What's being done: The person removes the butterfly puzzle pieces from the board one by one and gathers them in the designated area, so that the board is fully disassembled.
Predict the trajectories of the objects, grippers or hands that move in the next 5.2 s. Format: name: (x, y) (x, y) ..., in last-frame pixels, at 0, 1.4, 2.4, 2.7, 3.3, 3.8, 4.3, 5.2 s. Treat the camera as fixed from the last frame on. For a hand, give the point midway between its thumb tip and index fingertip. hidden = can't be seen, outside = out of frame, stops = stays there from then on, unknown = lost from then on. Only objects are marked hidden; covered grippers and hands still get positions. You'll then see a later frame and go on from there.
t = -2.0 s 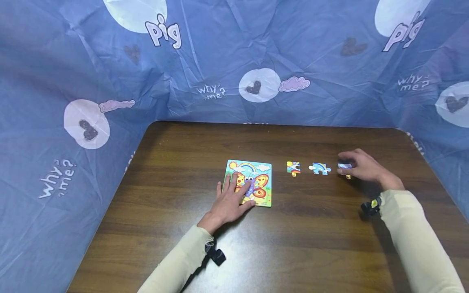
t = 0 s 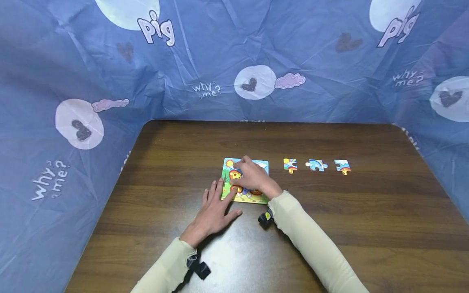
puzzle piece with grass and spotted wing: (232, 176) (231, 175) (231, 176) (231, 176) (250, 174) (268, 174) (283, 180) (294, 185)
right hand: (230, 171) (225, 176) (227, 177) (228, 175) (241, 174) (258, 174) (273, 178) (285, 184)

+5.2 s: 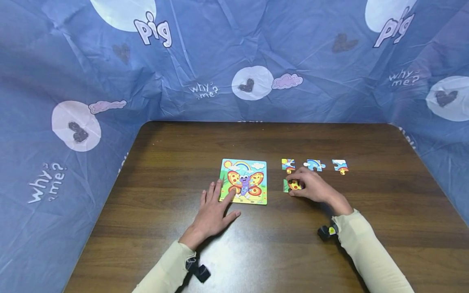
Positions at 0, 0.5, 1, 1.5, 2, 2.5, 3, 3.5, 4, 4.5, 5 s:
right hand: (283, 184) (282, 185) (280, 179) (255, 171) (238, 176) (237, 179) (237, 180) (237, 179) (240, 176) (242, 174) (247, 173)

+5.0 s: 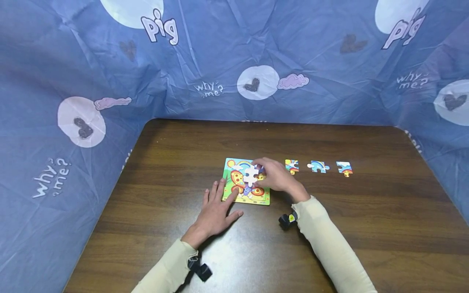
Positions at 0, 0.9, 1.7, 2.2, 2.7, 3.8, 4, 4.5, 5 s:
puzzle piece with purple butterfly face: (251, 176) (278, 176) (312, 183) (323, 189) stops
right hand: (250, 173) (275, 172) (307, 180) (318, 186) (317, 187) (319, 189) (319, 189) (309, 174) (263, 170)

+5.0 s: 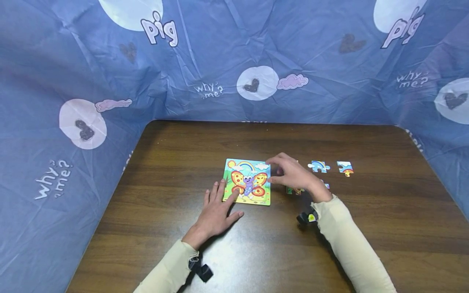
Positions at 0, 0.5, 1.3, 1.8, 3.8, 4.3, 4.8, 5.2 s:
puzzle piece with yellow wing and purple tab: (261, 180) (261, 180) (259, 181) (259, 180) (324, 185) (343, 187) (348, 190) (350, 191)
right hand: (263, 170) (249, 180) (250, 183) (250, 180) (311, 182) (330, 187) (334, 189) (336, 191)

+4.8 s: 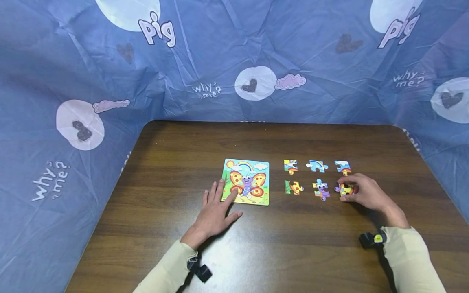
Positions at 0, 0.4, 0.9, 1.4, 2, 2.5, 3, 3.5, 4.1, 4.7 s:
right hand: (332, 188) (334, 190) (333, 190) (333, 177) (282, 171) (245, 178) (228, 183) (225, 186) stops

